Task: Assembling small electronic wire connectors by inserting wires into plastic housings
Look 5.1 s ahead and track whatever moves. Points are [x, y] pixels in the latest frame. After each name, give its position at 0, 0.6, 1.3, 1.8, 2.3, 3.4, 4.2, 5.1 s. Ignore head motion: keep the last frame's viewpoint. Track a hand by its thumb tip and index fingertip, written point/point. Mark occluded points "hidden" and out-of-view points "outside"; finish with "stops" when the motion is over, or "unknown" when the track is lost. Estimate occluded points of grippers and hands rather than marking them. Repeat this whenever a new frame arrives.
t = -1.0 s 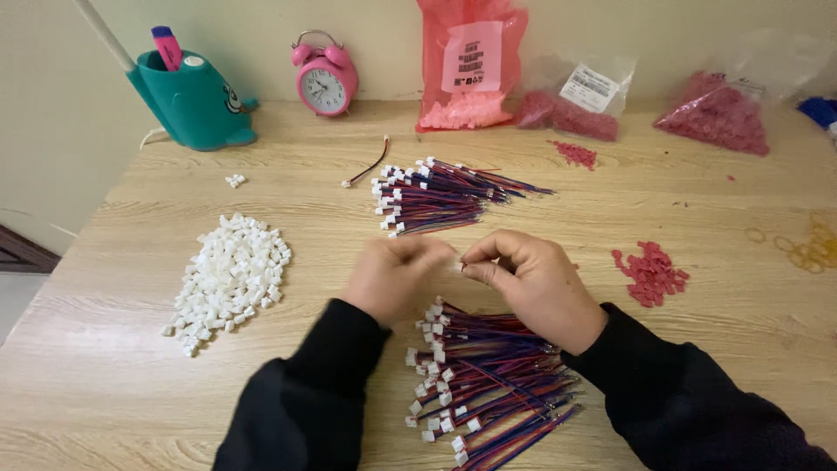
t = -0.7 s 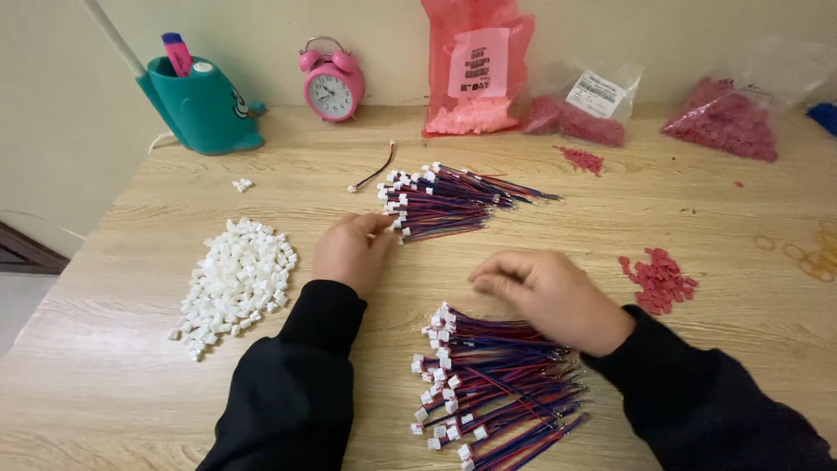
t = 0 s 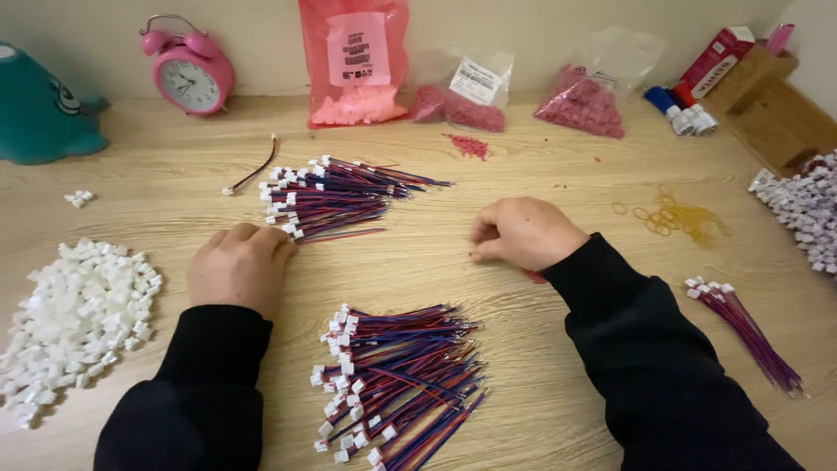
red and blue wire pair with white connector: [335, 235] [317, 235] [349, 240] [325, 252] [325, 253] [331, 254] [327, 255] [342, 260]
left hand: [289, 245]/[280, 236] [286, 254]/[288, 248] [321, 254]/[327, 239] [337, 255]/[333, 244] stops
right hand: [476, 261]/[477, 245] [470, 256]/[468, 251] [459, 241]/[463, 238] [351, 253]/[348, 239] [351, 259]/[342, 241] [363, 243]/[352, 232] [352, 259]/[346, 241] [335, 264]/[326, 251]

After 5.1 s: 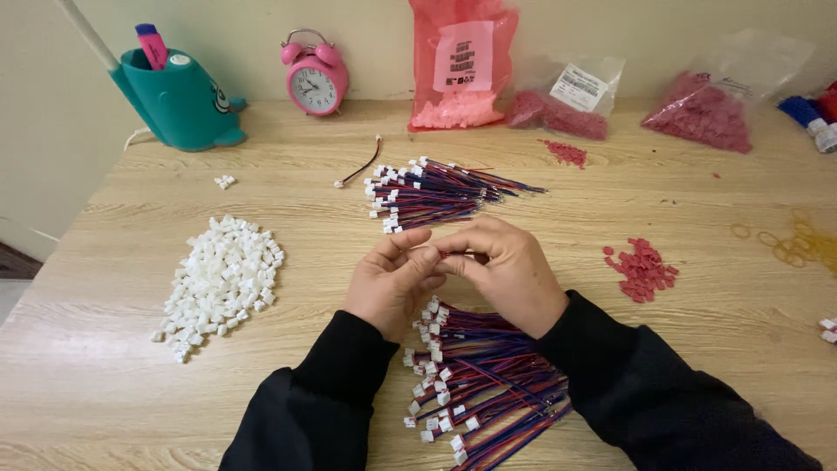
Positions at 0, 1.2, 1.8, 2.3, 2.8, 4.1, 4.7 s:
red and blue wire pair with white connector: [455, 255] [453, 255] [443, 262] [440, 273] [437, 263] hidden hidden
small red plastic clip: hidden [439, 256] [437, 263] [440, 273] hidden hidden hidden
bunch of red and blue wires with white connectors: [484, 379] [484, 379] [484, 379] [484, 379] [484, 379] [489, 372] [575, 424]
left hand: [433, 253]/[427, 237] [429, 256]/[424, 239] [427, 261]/[420, 238] [437, 271]/[431, 251] [438, 265]/[434, 249] [393, 248]/[392, 237] [382, 253]/[389, 240]
right hand: [436, 259]/[430, 246] [439, 256]/[433, 249] [440, 265]/[434, 262] [441, 277]/[438, 266] [437, 269]/[436, 259] [481, 423]/[487, 333] [595, 452]/[594, 413]

